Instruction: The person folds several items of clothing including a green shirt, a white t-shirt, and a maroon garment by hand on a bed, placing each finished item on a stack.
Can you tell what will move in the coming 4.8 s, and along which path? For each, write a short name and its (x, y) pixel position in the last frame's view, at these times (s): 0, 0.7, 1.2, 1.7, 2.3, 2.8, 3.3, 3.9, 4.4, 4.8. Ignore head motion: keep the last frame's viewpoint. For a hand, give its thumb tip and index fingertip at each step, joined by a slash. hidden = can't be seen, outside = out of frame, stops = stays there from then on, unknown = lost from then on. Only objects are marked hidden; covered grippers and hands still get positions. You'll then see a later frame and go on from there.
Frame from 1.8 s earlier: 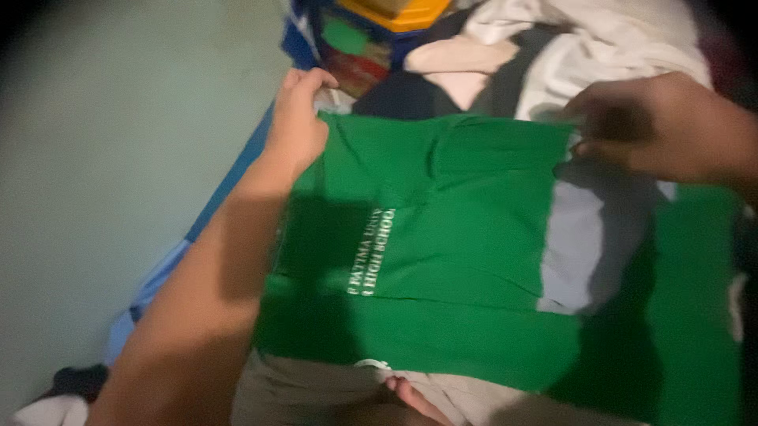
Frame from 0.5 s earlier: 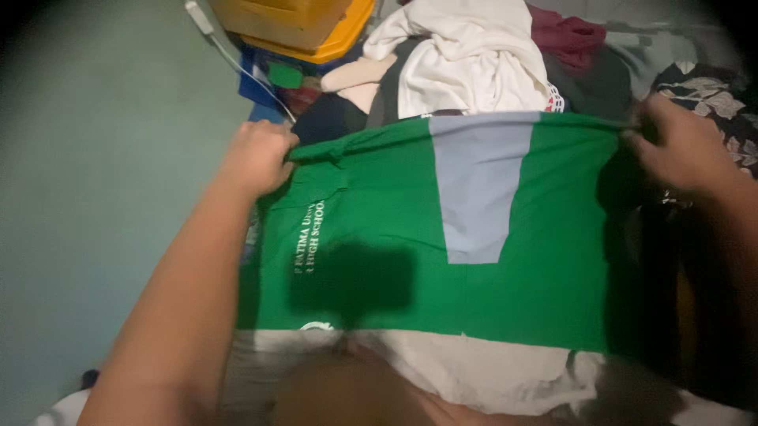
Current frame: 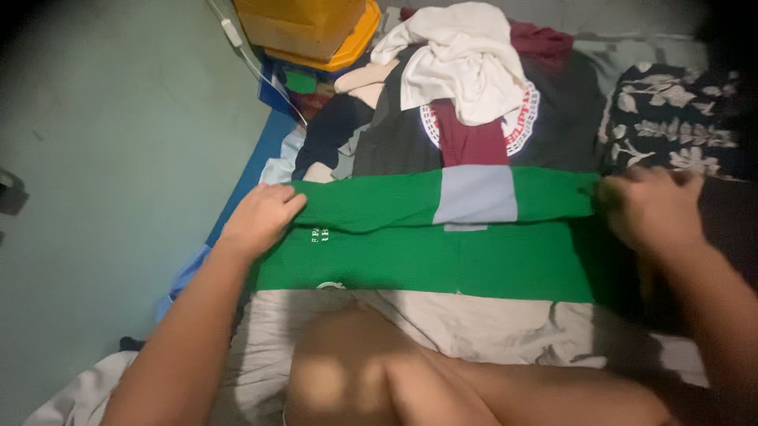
left hand: (287, 213)/(298, 203) (287, 188)/(269, 166) (265, 188)/(262, 197) (411, 242)/(430, 222) (413, 223)/(417, 216) (431, 194)/(426, 184) (414, 165)/(408, 164) (474, 236)/(476, 187) (462, 213)/(461, 190) (403, 178)/(395, 174)
right hand: (620, 215)/(612, 197) (583, 182)/(585, 172) (595, 187)/(602, 185) (559, 223)/(578, 196) (596, 212)/(588, 188) (576, 174)/(617, 171) (598, 165)/(603, 178) (499, 213)/(522, 174) (544, 209)/(575, 170) (516, 223)/(531, 184)

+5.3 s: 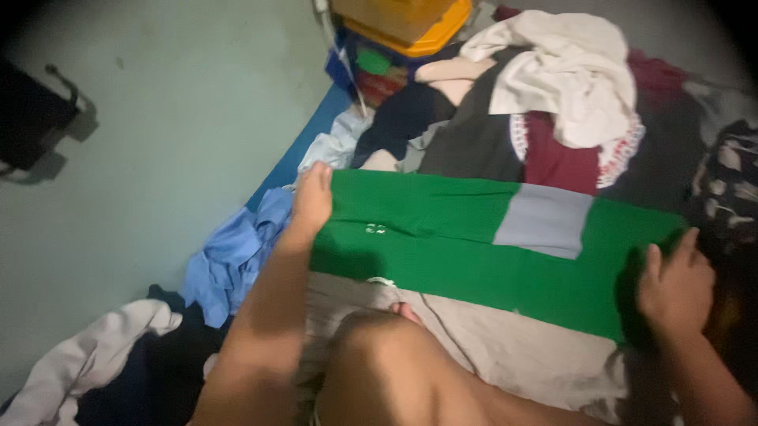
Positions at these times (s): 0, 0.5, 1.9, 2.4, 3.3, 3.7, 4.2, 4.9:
green shirt with gray panels: (480, 245) (489, 243) (505, 249) (441, 216) (437, 236) (433, 233) (426, 238) (485, 242)
left hand: (332, 171)/(328, 173) (333, 163)/(329, 165) (376, 215)/(350, 184) (368, 215)/(362, 189) (376, 169)/(351, 159) (363, 155)/(354, 150) (504, 307)/(513, 302) (535, 353)/(534, 350)
right hand: (652, 249)/(699, 233) (657, 254)/(685, 254) (601, 208)/(598, 197) (372, 186)/(387, 173) (542, 199)/(546, 180) (517, 195)/(525, 194) (519, 207)/(520, 222) (587, 227)/(603, 222)

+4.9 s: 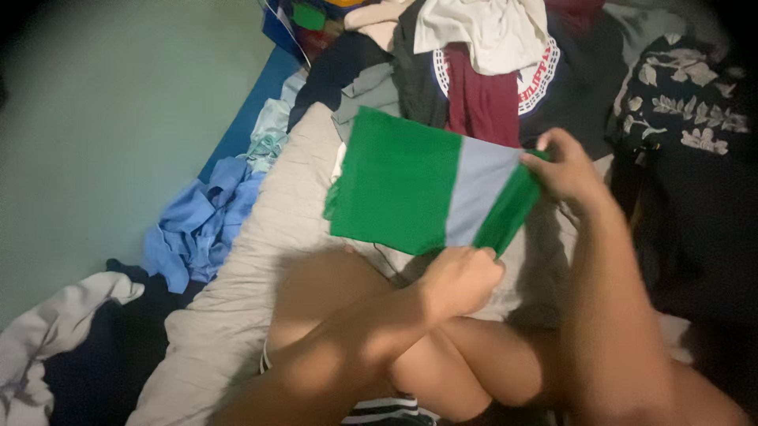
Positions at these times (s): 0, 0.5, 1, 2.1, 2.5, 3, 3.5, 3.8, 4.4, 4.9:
green shirt with gray panels: (429, 187) (447, 198) (436, 196) (437, 197) (439, 178) (575, 118) (473, 248) (478, 222) (475, 216) (467, 213)
left hand: (480, 280)/(480, 279) (396, 234)/(370, 219) (357, 226)/(346, 219) (363, 216)/(347, 218) (361, 187)/(358, 176) (394, 159)/(428, 122) (415, 305)/(429, 291) (426, 234)/(428, 216) (422, 181)/(421, 172) (421, 171)/(413, 167)
right hand: (521, 160)/(536, 154) (548, 175)/(538, 168) (385, 121)/(394, 96) (378, 135)/(407, 107) (412, 118)/(407, 111) (687, 129)/(708, 105) (531, 303)/(523, 277) (538, 223)/(535, 208) (520, 175)/(521, 174) (520, 174)/(530, 173)

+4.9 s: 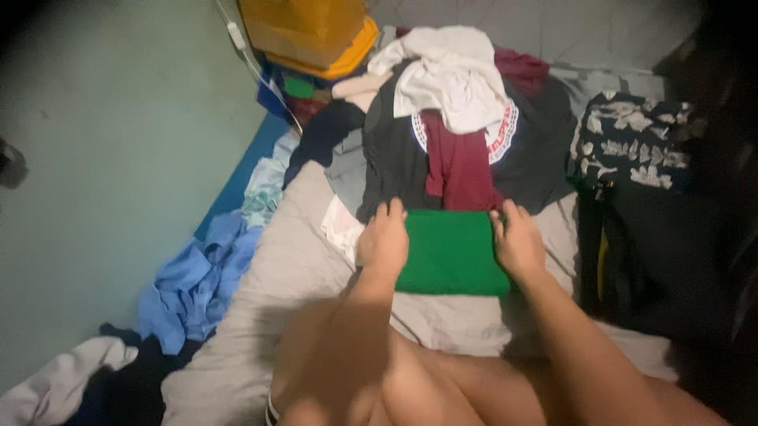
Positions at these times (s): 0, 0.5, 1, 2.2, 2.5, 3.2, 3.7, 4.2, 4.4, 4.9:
green shirt with gray panels: (450, 252) (453, 248) (461, 247) (470, 255) (510, 277) (688, 235) (691, 254) (660, 246) (666, 248) (689, 242)
left hand: (405, 216)/(398, 213) (454, 258)/(450, 232) (458, 272)/(452, 214) (440, 233)/(430, 211) (453, 234)/(451, 221) (612, 175)/(606, 154) (665, 198)/(657, 182) (648, 189)/(641, 159) (666, 183)/(656, 151) (664, 263)/(698, 216)
right hand: (493, 214)/(502, 213) (490, 208)/(505, 210) (453, 254)/(464, 215) (501, 222)/(491, 225) (564, 251)/(551, 233) outside outside (684, 302)/(700, 269) (675, 313)/(705, 273) (666, 221)/(678, 192)

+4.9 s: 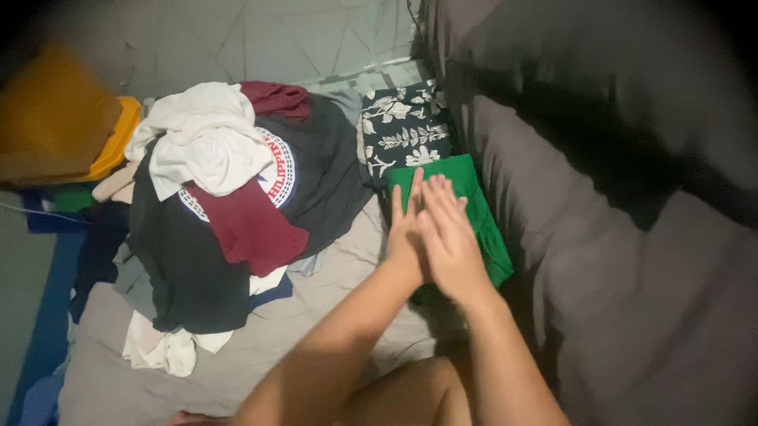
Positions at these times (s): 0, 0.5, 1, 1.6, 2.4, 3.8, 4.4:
green shirt with gray panels: (452, 225) (454, 228) (441, 230) (447, 227) (440, 252) stops
white t-shirt: (207, 134) (207, 134) (207, 134) (207, 134) (207, 134) (209, 216) (263, 243)
left hand: (458, 242)/(462, 191) (452, 282)/(428, 196) (467, 291)/(436, 193) (466, 297)/(436, 225) (314, 278)/(291, 249) (250, 260)/(242, 238) (204, 274)/(219, 255)
right hand: (422, 218)/(425, 186) (423, 208)/(446, 177) (429, 209)/(433, 172) (434, 209)/(434, 176) (397, 234)/(406, 196) (303, 339)/(312, 338) (342, 270)/(349, 261)

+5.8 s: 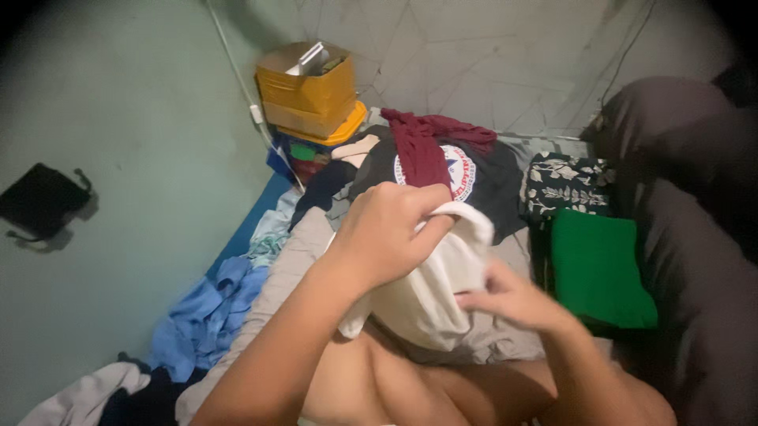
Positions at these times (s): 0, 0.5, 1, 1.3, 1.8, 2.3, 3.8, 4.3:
white t-shirt: (429, 278) (452, 247) (425, 273) (437, 204) (419, 257) (427, 259) (427, 260) (422, 268)
left hand: (446, 213)/(442, 208) (372, 180)/(390, 163) (355, 198)/(367, 191) (354, 130)/(365, 119) (470, 283)/(467, 242) (446, 236)/(452, 231) (389, 215)/(396, 210) (416, 274)/(421, 247)
right hand: (459, 295)/(446, 266) (528, 238)/(529, 209) (496, 268)/(503, 260) (533, 196)/(547, 179) (522, 231)/(531, 212) (491, 246)/(497, 225) (472, 280)/(468, 238) (489, 266)/(488, 246)

